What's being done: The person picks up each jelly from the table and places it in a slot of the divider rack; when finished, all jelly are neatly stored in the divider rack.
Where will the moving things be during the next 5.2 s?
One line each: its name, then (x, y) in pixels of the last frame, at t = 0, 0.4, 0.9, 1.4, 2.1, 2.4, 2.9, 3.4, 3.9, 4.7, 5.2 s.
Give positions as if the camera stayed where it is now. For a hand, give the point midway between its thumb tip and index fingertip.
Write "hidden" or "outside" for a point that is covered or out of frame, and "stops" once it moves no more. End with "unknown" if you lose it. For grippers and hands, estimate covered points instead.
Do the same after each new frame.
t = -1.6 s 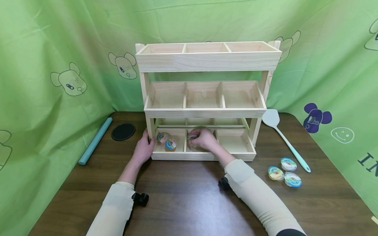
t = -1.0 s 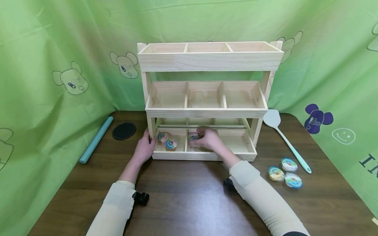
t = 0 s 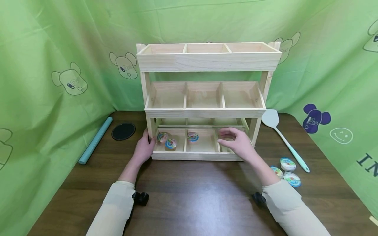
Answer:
yellow jelly cup: (276, 172) (276, 172) (276, 172) (276, 172) (275, 172) (274, 173) (268, 173) (261, 166) (250, 159) (234, 148) (222, 143)
right hand: (222, 137) (235, 142) (253, 152) (266, 161) (273, 170) (273, 173) (267, 175) (260, 166) (249, 160) (234, 150) (221, 145)

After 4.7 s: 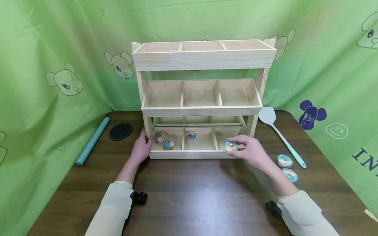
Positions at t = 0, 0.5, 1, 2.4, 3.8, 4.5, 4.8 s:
yellow jelly cup: (232, 146) (220, 141) (211, 140) (199, 142) stops
right hand: (231, 147) (219, 143) (210, 141) (199, 144) (206, 135) (231, 138) (241, 139)

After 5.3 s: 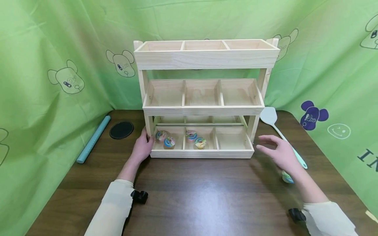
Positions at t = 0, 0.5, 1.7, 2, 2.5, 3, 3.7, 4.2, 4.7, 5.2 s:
white jelly cup: (285, 162) (285, 162) (281, 158) (276, 154) (265, 150) (255, 145) (241, 141) (233, 137) (228, 137) (224, 136)
right hand: (262, 142) (277, 147) (281, 157) (275, 153) (264, 148) (254, 145) (240, 140) (232, 138) (228, 138) (224, 138)

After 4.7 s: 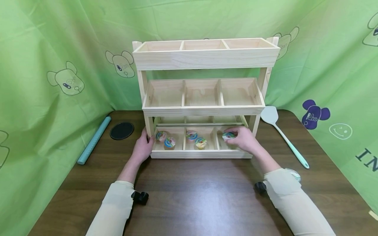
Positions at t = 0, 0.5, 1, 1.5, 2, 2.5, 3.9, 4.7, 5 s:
pale jelly cup with blue lid: (295, 174) (295, 174) (295, 174) (295, 174) (295, 174) (295, 174) (295, 174) (291, 175) (287, 172)
right hand: (229, 138) (224, 138) (223, 136) (227, 135) (235, 136) (249, 142) (283, 163) (287, 175) (285, 172)

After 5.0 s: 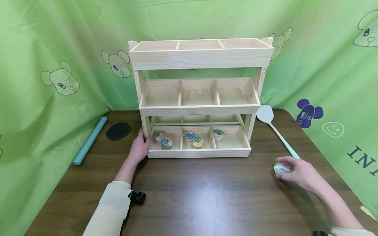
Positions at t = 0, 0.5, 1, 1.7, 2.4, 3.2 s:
pale jelly cup with blue lid: (282, 169) (273, 161) (263, 155) (249, 144) (235, 140) (230, 141)
right hand: (280, 170) (271, 162) (262, 154) (249, 144) (235, 139) (230, 142)

